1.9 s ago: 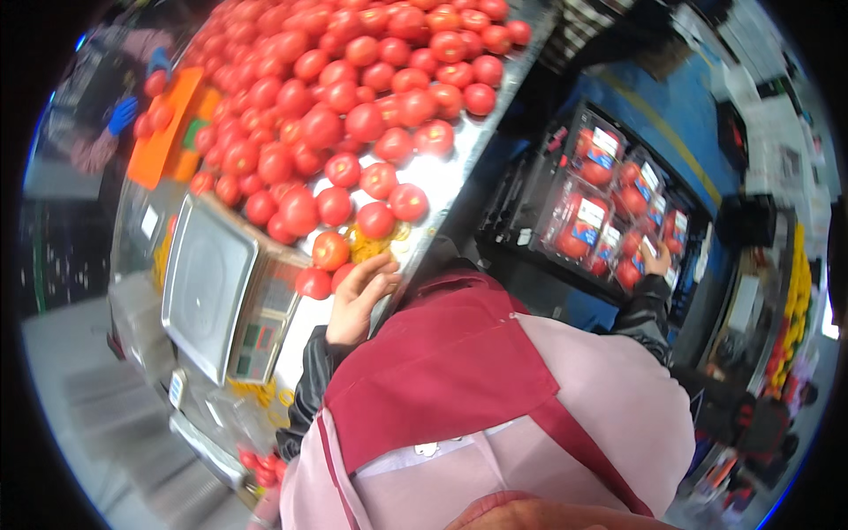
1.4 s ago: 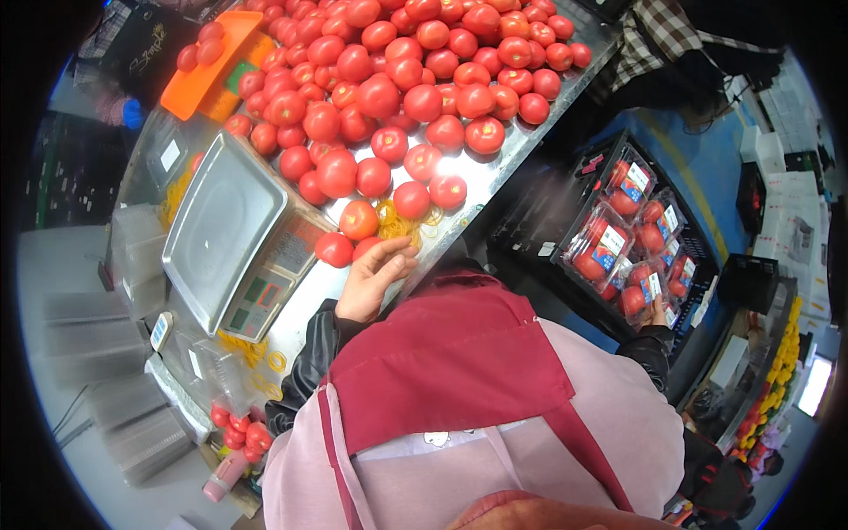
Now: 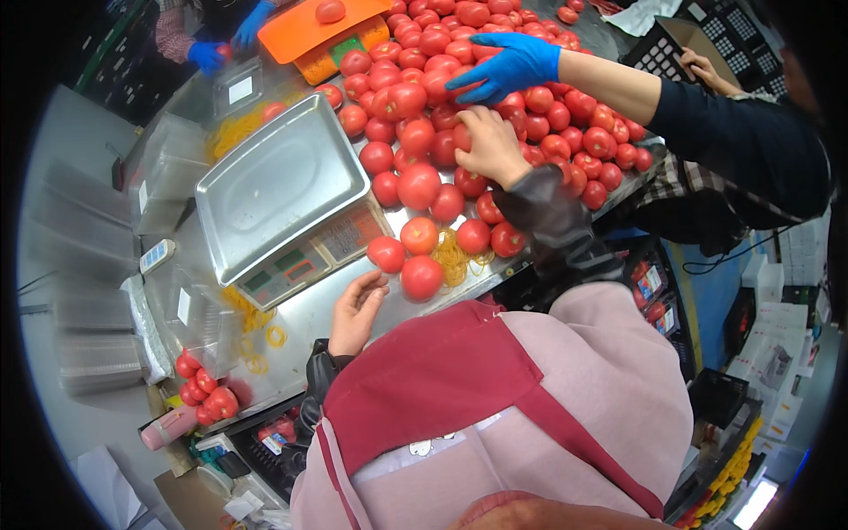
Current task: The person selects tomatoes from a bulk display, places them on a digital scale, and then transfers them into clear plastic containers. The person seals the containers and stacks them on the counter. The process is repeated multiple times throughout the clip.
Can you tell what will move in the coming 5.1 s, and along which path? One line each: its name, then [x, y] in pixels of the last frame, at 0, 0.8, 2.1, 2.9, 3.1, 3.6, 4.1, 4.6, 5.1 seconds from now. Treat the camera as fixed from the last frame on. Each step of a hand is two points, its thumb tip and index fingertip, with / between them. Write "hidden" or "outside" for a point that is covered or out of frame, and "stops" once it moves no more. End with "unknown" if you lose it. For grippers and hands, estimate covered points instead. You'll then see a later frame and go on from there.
small red tomato: hidden [275, 206] [246, 244] stops
large red tomato: hidden [432, 137] [273, 219] stops
red tomato: hidden hidden [316, 176] [323, 176] [323, 176] [442, 135] hidden hidden hidden
left hand: [378, 290]/[378, 271] [291, 214]/[269, 191] [255, 269]/[216, 254] [233, 346]/[234, 340] [224, 341]/[229, 342] [214, 342]/[221, 343] [215, 354]/[213, 337] [214, 359]/[215, 353] [215, 350]/[212, 348]
right hand: [462, 148]/[461, 121] [426, 132]/[432, 115] [332, 212]/[306, 186] [402, 280]/[391, 270] [346, 226]/[336, 202] [432, 138]/[452, 114] [530, 173]/[541, 153] [526, 148]/[531, 136] [546, 164]/[549, 133]

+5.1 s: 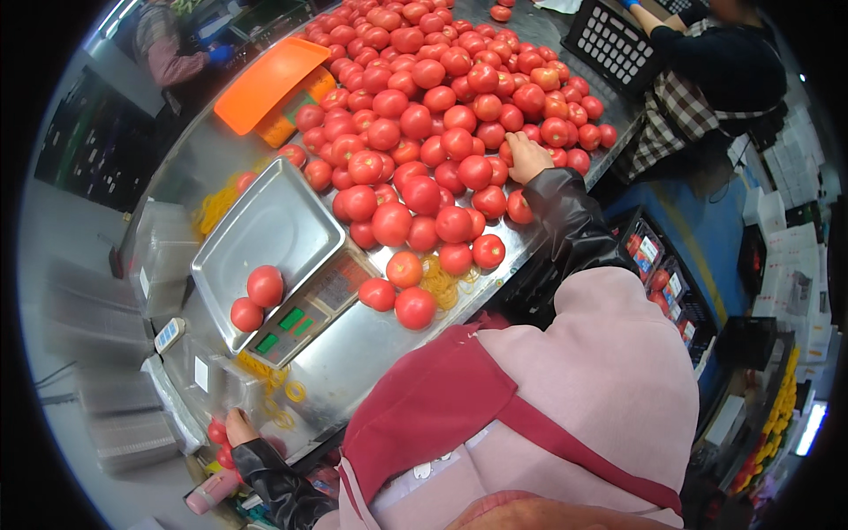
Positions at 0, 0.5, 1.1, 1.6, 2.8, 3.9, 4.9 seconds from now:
small red tomato: [246, 314] [246, 314] [246, 314] [246, 314] [246, 314] [455, 223] hidden
clear plastic clamshell container: [223, 380] [209, 411] [338, 336] [361, 350] stops
left hand: [243, 414]/[240, 413] [295, 408]/[290, 406] [327, 381]/[298, 376] [320, 348]/[316, 338] [322, 352]/[319, 341] [320, 361]/[312, 348] [321, 361]/[312, 348]
right hand: [513, 168]/[508, 137] [454, 114]/[471, 112] [449, 122]/[465, 109] [313, 246]/[280, 233] [261, 306]/[240, 287] [464, 219]/[465, 195] [420, 212]/[412, 175]

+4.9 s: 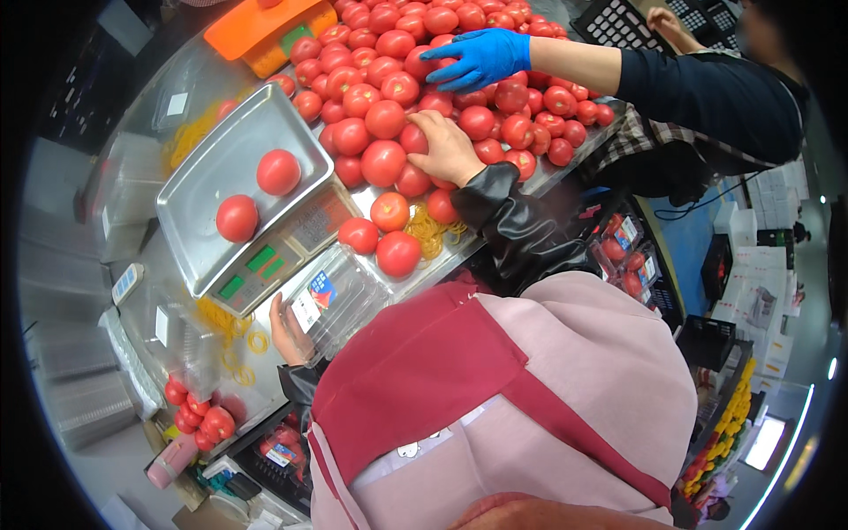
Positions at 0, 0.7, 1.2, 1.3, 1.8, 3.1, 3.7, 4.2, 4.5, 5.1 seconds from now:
large red tomato: [237, 217] [237, 217] [237, 217] [237, 217] [237, 217] [241, 293] [272, 306] [297, 315] stops
red tomato: [278, 172] [278, 172] [278, 172] [278, 172] [278, 172] [278, 172] [265, 177] [339, 322] stops
red tomato: hidden hidden [476, 72] [364, 107] [301, 133] [345, 221] [335, 285] stops
left hand: [287, 311]/[278, 296] [287, 315]/[276, 297] [294, 307]/[283, 293] [296, 304]/[285, 291] [301, 303]/[288, 290] [215, 304]/[226, 251] [350, 295]/[326, 267] [299, 301]/[288, 283] [334, 305]/[268, 272] [255, 310]/[274, 289]
right hand: [411, 156]/[409, 117] [471, 119]/[484, 99] [452, 82]/[470, 55] [360, 124]/[361, 80] [358, 134]/[362, 100] [340, 238]/[316, 203] [254, 194]/[256, 158] [354, 311]/[336, 294] [399, 296]/[383, 266] [387, 293]/[384, 281]

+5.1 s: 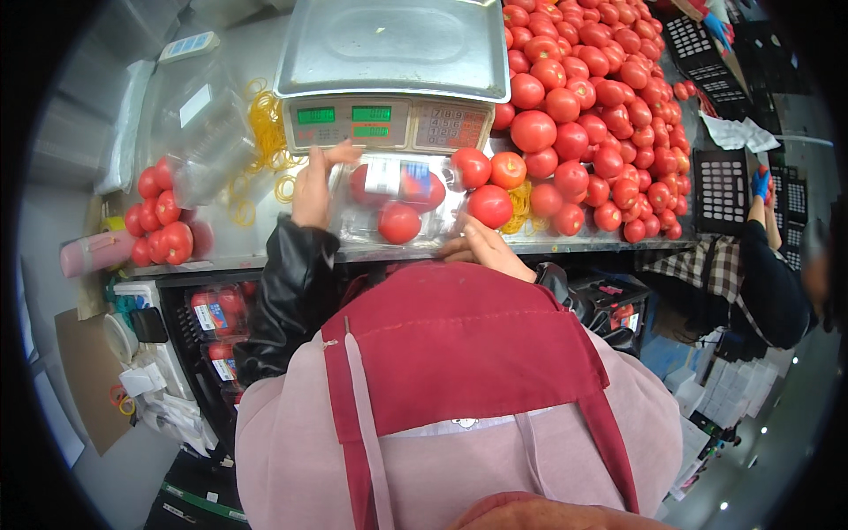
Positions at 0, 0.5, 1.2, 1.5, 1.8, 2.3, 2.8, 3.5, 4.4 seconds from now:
large red tomato: [372, 184] [331, 173] [236, 267] [277, 225] [344, 214] hidden hidden hidden hidden
red tomato: [399, 223] [374, 214] [256, 300] hidden hidden hidden hidden hidden hidden
red tomato: [424, 189] [396, 166] [295, 300] [318, 291] [376, 282] hidden hidden hidden hidden
clear plastic clamshell container: [399, 200] [372, 197] [265, 284] [291, 269] [348, 259] [268, 321] hidden hidden hidden
small red tomato: hidden hidden hidden hidden hidden hidden [620, 139] [407, 57] [421, 54]
left hand: [322, 154]/[350, 151] [324, 222]/[316, 203] [228, 306]/[245, 258] [256, 256]/[290, 202] [316, 236]/[347, 214] [251, 319]/[253, 314] [224, 246]/[207, 239] [408, 67]/[397, 32] [481, 163]/[477, 122]
right hand: [460, 231]/[450, 220] [428, 232]/[432, 212] [299, 196]/[301, 189] [299, 175]/[287, 166] [235, 196]/[236, 212] [397, 244]/[384, 236] [608, 141]/[630, 133] [585, 170]/[592, 159] [503, 149]/[520, 122]

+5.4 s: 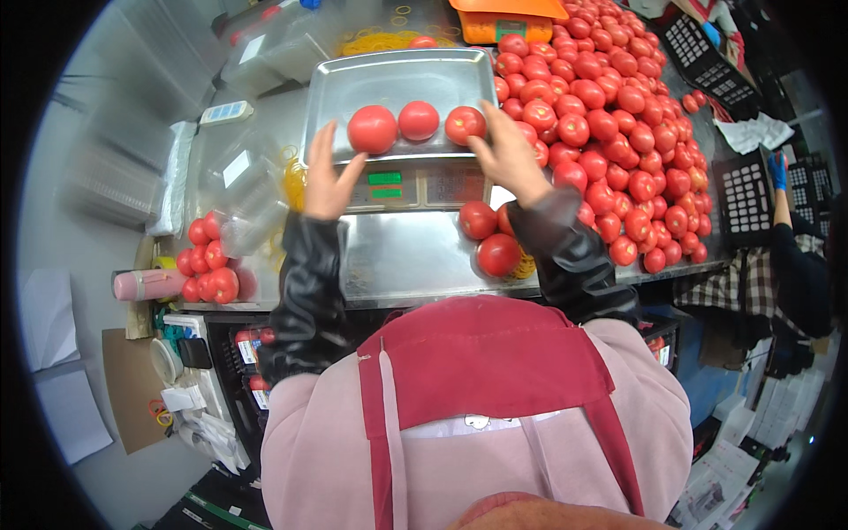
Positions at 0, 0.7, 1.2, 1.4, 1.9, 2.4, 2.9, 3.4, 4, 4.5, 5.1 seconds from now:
small red tomato: [417, 121] [417, 121] [417, 121] [417, 121] [417, 121] [417, 121] [416, 117] [409, 279] [381, 276] [358, 272] [283, 328]
large red tomato: [372, 130] [372, 130] [372, 130] [372, 130] [378, 125] [342, 220] [391, 245] [378, 250] [378, 250] [301, 249] [288, 310]
red tomato: [465, 126] [473, 126] [473, 126] [473, 126] [480, 122] [446, 233] [424, 243] [424, 243] [424, 243] [356, 235] [338, 350]
clear plastic clamshell container: [248, 192] [249, 195] [217, 185] [370, 242] [389, 259] [389, 259] [389, 259] [389, 259] [393, 264] [311, 269] [292, 331]
left hand: [354, 160]/[327, 128] [259, 233]/[259, 233] [260, 242]/[254, 249] [380, 292]/[376, 285] [391, 138]/[370, 97] [336, 228]/[346, 179] [411, 267]/[420, 234] [383, 242]/[386, 217] [367, 262]/[354, 243] [299, 297]/[305, 259] [264, 334]/[280, 293]
right hand: [474, 142]/[485, 107] [527, 192]/[527, 184] [524, 190]/[523, 181] [501, 152]/[505, 132] [470, 126]/[476, 103] [440, 248]/[437, 219] [409, 120]/[418, 98] [413, 287]/[401, 260] [466, 271]/[457, 265] [393, 299]/[396, 282] [333, 243]/[337, 240]

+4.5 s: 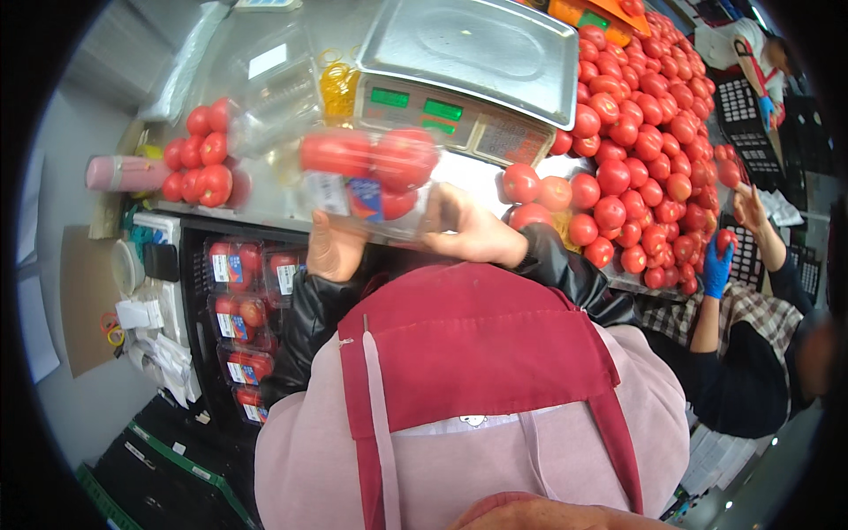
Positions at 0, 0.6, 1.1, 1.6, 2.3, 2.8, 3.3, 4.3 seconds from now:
small red tomato: [395, 200] [279, 246] hidden hidden hidden hidden hidden hidden
large red tomato: [337, 156] [290, 225] [408, 185] [470, 178] [535, 203] [647, 325] hidden hidden
red tomato: [404, 159] [338, 284] [406, 267] [448, 259] [492, 265] [604, 321] hidden hidden
clear plastic clamshell container: [367, 179] [299, 252] [402, 224] [487, 217] [590, 240] [652, 359] [576, 438] hidden
yellow rubber band: hidden hidden hidden [481, 202] [525, 207] [622, 328] hidden hidden
left hand: [314, 212]/[328, 170] [252, 249]/[282, 204] [357, 177]/[408, 170] [412, 159]/[460, 164] [441, 173]/[466, 178] [588, 280]/[603, 239] [553, 252]/[558, 245] [493, 211]/[498, 197]
right hand: [425, 241]/[433, 223] [359, 162]/[363, 160] [475, 105]/[453, 87] [489, 189]/[475, 166] [610, 293]/[590, 246] [614, 351]/[619, 328] [557, 443]/[569, 444] [637, 176]/[655, 185]

